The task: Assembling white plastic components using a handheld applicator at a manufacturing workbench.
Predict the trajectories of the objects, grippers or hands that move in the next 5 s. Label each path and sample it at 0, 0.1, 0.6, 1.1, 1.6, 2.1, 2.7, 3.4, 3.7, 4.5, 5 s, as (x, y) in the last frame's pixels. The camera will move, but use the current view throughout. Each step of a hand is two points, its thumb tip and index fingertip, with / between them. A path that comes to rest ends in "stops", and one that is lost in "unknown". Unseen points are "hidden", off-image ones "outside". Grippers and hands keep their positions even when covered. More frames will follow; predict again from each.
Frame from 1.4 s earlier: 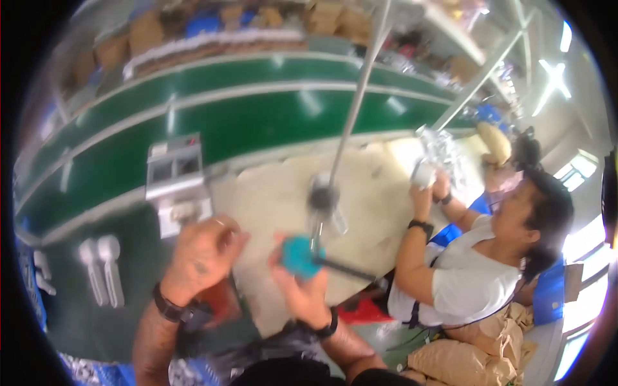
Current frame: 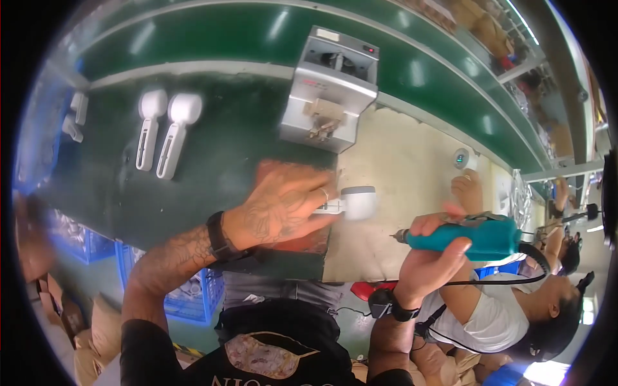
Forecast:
teal electric screwdriver: (465, 239) (464, 236) (442, 145) (388, 88) (421, 171) (406, 169) (409, 108) (418, 192) (411, 197) (436, 210) (409, 208)
white plastic handheld fan: (343, 205) (338, 208) (338, 202) (317, 200) (332, 199) (329, 200) (330, 198) (328, 198) (330, 199) (321, 222) (180, 142)
left hand: (332, 216)/(330, 197) (327, 219)/(326, 199) (325, 207)/(323, 186) (322, 213)/(330, 185) (324, 212)/(327, 186) (322, 214)/(324, 188) (320, 211)/(326, 187) (314, 200)/(329, 182) (312, 203)/(328, 185) (291, 222)/(310, 210) (207, 136)/(210, 114)
right hand: (469, 243)/(448, 202) (475, 243)/(449, 194) (448, 144)/(403, 105) (357, 77)/(344, 79) (404, 168)/(384, 142) (379, 169)/(365, 154) (377, 96)/(363, 93) (405, 198)/(376, 158) (388, 205)/(368, 171) (407, 207)/(389, 177) (393, 225)/(402, 199)

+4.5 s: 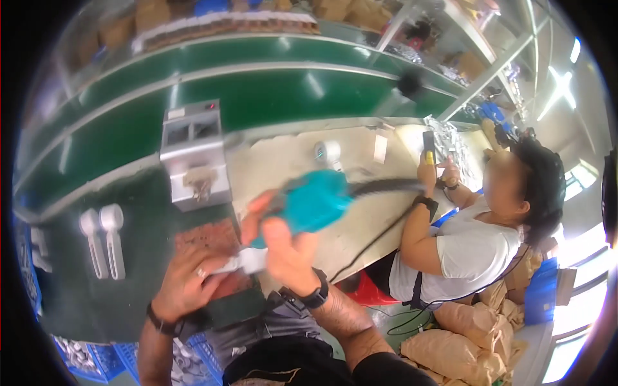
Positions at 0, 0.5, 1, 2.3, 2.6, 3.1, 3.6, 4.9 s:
teal electric screwdriver: (304, 206) (292, 215) (391, 203) (219, 135) (219, 148) (254, 192) (250, 190) (260, 213)
white plastic handheld fan: (241, 262) (115, 243) stops
white plastic handheld fan: (329, 156) (329, 156) (329, 156) (220, 251) (226, 243) stops
left hand: (216, 272)/(221, 256) (130, 231)/(125, 213) (351, 170)/(327, 165) (240, 258)/(232, 233) (236, 258)/(227, 231) stops
right hand: (262, 218)/(252, 200) (277, 237)/(284, 210) (372, 204)/(361, 198) (193, 139)/(198, 141) (198, 156)/(201, 157) (232, 206)/(234, 186) (225, 204)/(232, 201) (238, 227)/(240, 204)

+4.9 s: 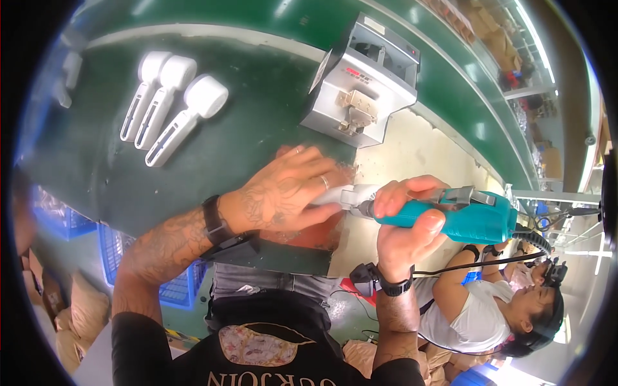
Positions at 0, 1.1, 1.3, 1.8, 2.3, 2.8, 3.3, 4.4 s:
teal electric screwdriver: (452, 216) (482, 259) (476, 256) (489, 225) (486, 212) (475, 221) (463, 219) (456, 219)
white plastic handheld fan: (188, 118) (188, 118) (188, 118) (188, 118) (188, 118) (192, 106) (167, 81) (105, 235)
white plastic handheld fan: (348, 196) (344, 219) (307, 186) (213, 143) (212, 141) (213, 137) (186, 99) (125, 245)
white plastic handheld fan: (144, 94) (144, 94) (144, 94) (144, 94) (144, 94) (144, 94) (122, 68) (70, 239)
white plastic handheld fan: (165, 98) (165, 98) (165, 98) (165, 98) (165, 98) (165, 98) (146, 73) (86, 234)
left hand: (329, 207)/(347, 180) (313, 210)/(336, 202) (281, 200)/(290, 179) (204, 164)/(196, 145) (204, 163)/(195, 144) (208, 160)/(193, 118) (190, 119)/(162, 73) (135, 255)/(105, 244)
right hand: (440, 222)/(410, 178) (458, 248)/(445, 213) (458, 248)/(447, 213) (450, 200)/(438, 181) (434, 187)/(425, 169) (416, 199)/(420, 173) (422, 198)/(423, 171) (426, 196)/(423, 168)

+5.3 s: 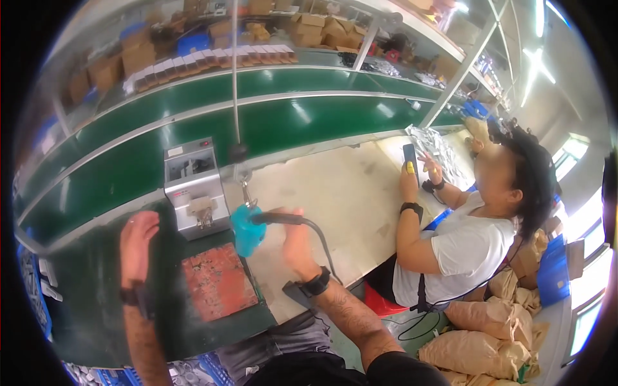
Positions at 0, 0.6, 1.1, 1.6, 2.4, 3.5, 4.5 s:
left hand: (140, 220)/(151, 218) (168, 232)/(172, 239) (177, 241)/(174, 246) (180, 245)/(176, 248) stops
right hand: (282, 214)/(260, 210) (247, 180)/(242, 185) (240, 191)/(239, 198) (244, 189)/(242, 200) (248, 183)/(240, 206) (242, 188)/(238, 204) (241, 190)/(242, 207)

